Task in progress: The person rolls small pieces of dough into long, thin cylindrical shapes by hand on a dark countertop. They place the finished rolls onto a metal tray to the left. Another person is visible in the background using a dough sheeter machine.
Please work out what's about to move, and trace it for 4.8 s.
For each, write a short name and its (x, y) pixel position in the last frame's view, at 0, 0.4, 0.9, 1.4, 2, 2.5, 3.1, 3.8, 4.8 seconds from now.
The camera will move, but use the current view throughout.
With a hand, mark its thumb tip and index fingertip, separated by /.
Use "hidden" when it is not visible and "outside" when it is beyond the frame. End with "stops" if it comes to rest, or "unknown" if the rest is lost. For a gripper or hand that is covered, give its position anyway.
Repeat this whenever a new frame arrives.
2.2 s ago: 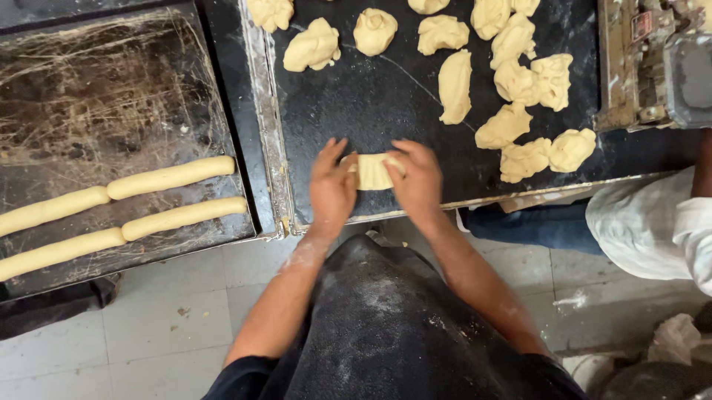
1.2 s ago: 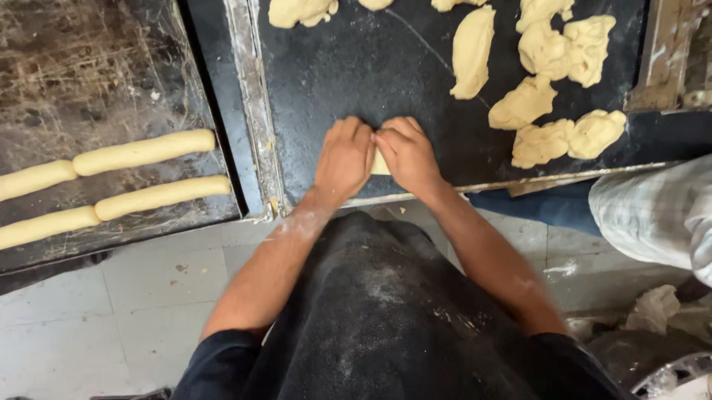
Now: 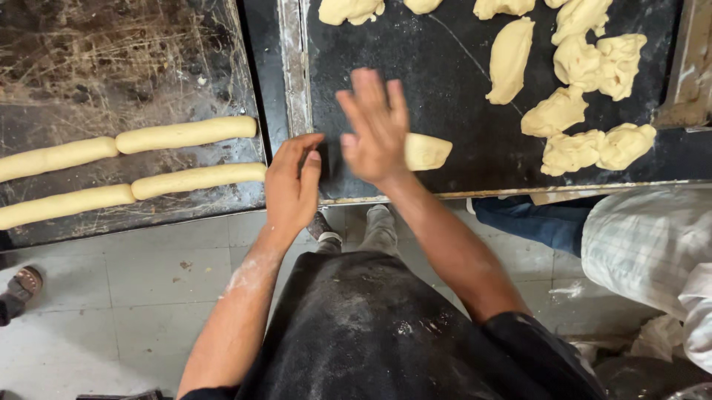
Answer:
pale yellow dough piece: (405, 151) (401, 159) (403, 128) (404, 120) (402, 127) (405, 149) (389, 161) (388, 146) (376, 154)
left hand: (310, 153)/(316, 137) (413, 121)/(394, 92) (414, 94)/(391, 54) (412, 80)/(388, 39) (421, 114)/(406, 70) (352, 143)/(351, 114) (375, 184)/(356, 145) (395, 120)/(371, 81) (343, 172)/(336, 134)
right hand: (361, 135)/(355, 93) (404, 128)/(407, 101) (406, 100)/(417, 68) (408, 84)/(423, 49) (398, 116)/(407, 77) (464, 150)/(470, 122) (401, 183)/(415, 146) (388, 125)/(397, 88) (415, 173)/(431, 137)

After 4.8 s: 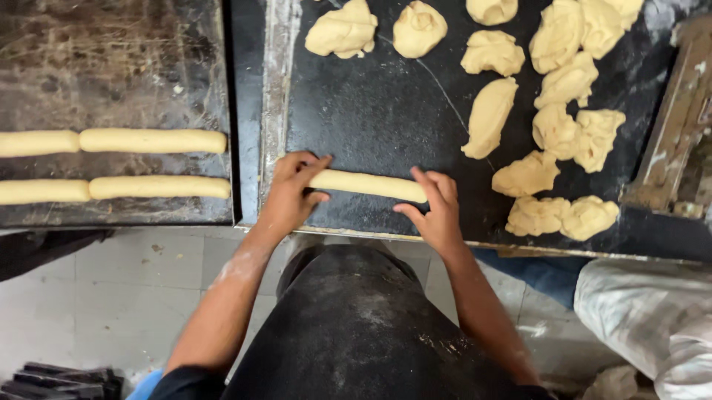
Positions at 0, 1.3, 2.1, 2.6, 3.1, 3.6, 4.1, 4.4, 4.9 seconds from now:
pale yellow dough piece: (366, 184) (176, 99) (181, 106) stops
pale yellow dough piece: (342, 31) (342, 31) (359, 14) (398, 174) (391, 207) (405, 193) (400, 202) (398, 179) (394, 157)
left hand: (331, 198)/(329, 161) (140, 113)/(135, 80) (259, 190)/(252, 165) (322, 220)/(320, 195) (360, 198)/(383, 170) (418, 108)/(420, 84) (412, 196)/(399, 150) (409, 183)/(393, 145) (403, 139)/(395, 128)
right hand: (402, 208)/(421, 175) (237, 125)/(219, 87) (346, 36)/outside (385, 144)/(393, 111) (408, 182)/(407, 177) (371, 219)/(385, 186) (395, 191)/(404, 156) (398, 184)/(399, 159) (394, 133)/(396, 133)

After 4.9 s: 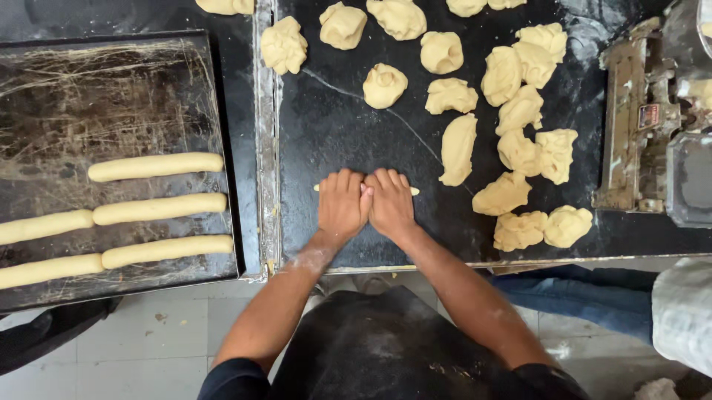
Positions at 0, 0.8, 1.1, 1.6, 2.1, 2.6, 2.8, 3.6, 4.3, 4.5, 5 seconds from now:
pale yellow dough piece: (366, 190) (379, 230) (381, 243) (370, 230) (361, 226) (364, 233) (363, 235) (363, 230) (359, 241) (362, 226) (367, 220)
left hand: (370, 173)/(362, 164) (344, 229)/(333, 218) (342, 234)/(336, 226) (361, 235)/(358, 211) (360, 185)/(356, 182) (357, 241)/(357, 222) (356, 267)/(359, 241) (277, 245)/(287, 230) (375, 240)/(359, 205) (370, 220)/(347, 184) (375, 214)/(354, 179)
right hand: (361, 169)/(364, 168) (415, 231)/(422, 219) (421, 234)/(424, 216) (377, 230)/(378, 209) (366, 179)/(366, 175) (368, 231)/(364, 224) (369, 256)/(368, 244) (318, 210)/(320, 184) (360, 235)/(361, 212) (365, 222)/(374, 194) (368, 217)/(374, 187)

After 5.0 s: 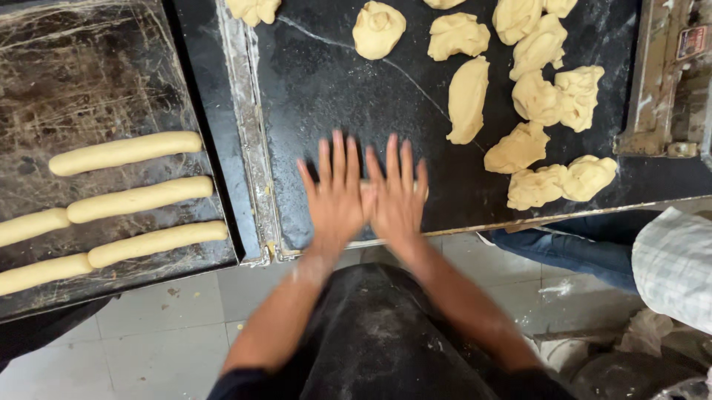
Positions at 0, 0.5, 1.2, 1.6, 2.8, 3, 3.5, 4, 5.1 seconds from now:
pale yellow dough piece: (367, 187) (365, 177) (368, 192) (370, 180) (357, 185) (357, 188) (352, 196) (246, 179) (142, 121)
pale yellow dough piece: (253, 10) (253, 10) (253, 10) (253, 10) (253, 10) (253, 10) (253, 10) (253, 10) outside
left hand: (375, 178)/(350, 139) (374, 163)/(352, 121) (302, 200)/(304, 164) (334, 201)/(325, 176) (372, 186)/(352, 141) (357, 214)/(331, 168) (313, 228)/(302, 197) (177, 226)/(162, 191) (31, 146)/(1, 118)
right hand: (367, 182)/(373, 147) (369, 165)/(375, 128) (430, 195)/(430, 165) (391, 197)/(403, 172) (351, 186)/(358, 142) (371, 204)/(380, 167) (384, 222)/(395, 190) (258, 201)/(244, 165) outside

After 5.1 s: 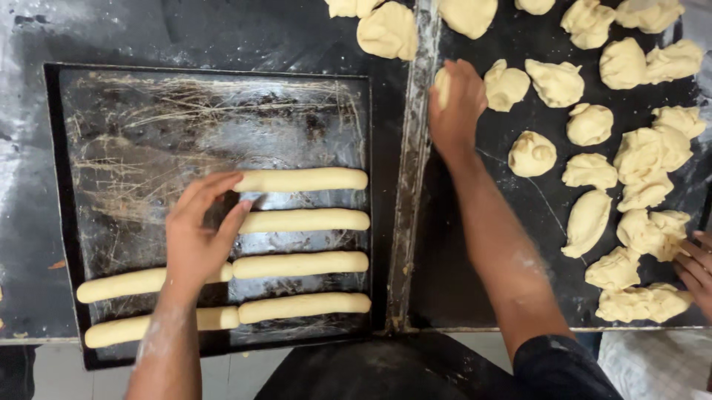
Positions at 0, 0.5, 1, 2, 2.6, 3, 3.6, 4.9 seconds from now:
pale yellow dough piece: (300, 179) (276, 163) stops
pale yellow dough piece: (448, 87) (462, 236) (458, 290) (475, 284) (483, 246) (475, 233) (475, 272) (464, 267)
left hand: (246, 204)/(236, 178) (338, 317)/(330, 298) (462, 309)/(466, 295) (509, 251)/(483, 216) (506, 261)/(491, 233) (498, 228)/(484, 224) (481, 320)/(479, 282) (477, 306)/(475, 272)
right hand: (436, 84)/(457, 56) (472, 250)/(472, 212) (449, 305)/(463, 289) (499, 246)/(512, 220) (492, 256)/(491, 236) (488, 227)/(488, 226) (477, 318)/(488, 282) (474, 300)/(479, 270)

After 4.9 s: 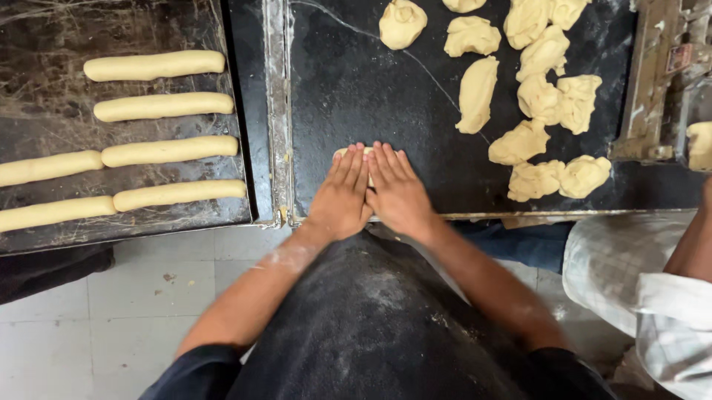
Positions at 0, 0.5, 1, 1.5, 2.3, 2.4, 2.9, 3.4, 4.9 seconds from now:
pale yellow dough piece: (368, 164) (369, 181) (370, 182) (365, 172) (365, 177) (372, 179) (380, 143) (382, 135) (371, 167)
left hand: (370, 190)/(366, 157) (365, 138)/(360, 136) (364, 226)/(363, 192) (349, 199)/(349, 173) (363, 142)/(351, 119) (380, 154)/(364, 124) (389, 112)/(368, 75) (388, 107)/(370, 73) (340, 180)/(328, 157)
right hand: (371, 189)/(372, 156) (366, 134)/(371, 139) (370, 208)/(373, 194) (387, 163)/(389, 161) (373, 147)/(378, 118) (373, 157)/(373, 131) (387, 116)/(393, 86) (388, 110)/(399, 79) (393, 182)/(406, 160)

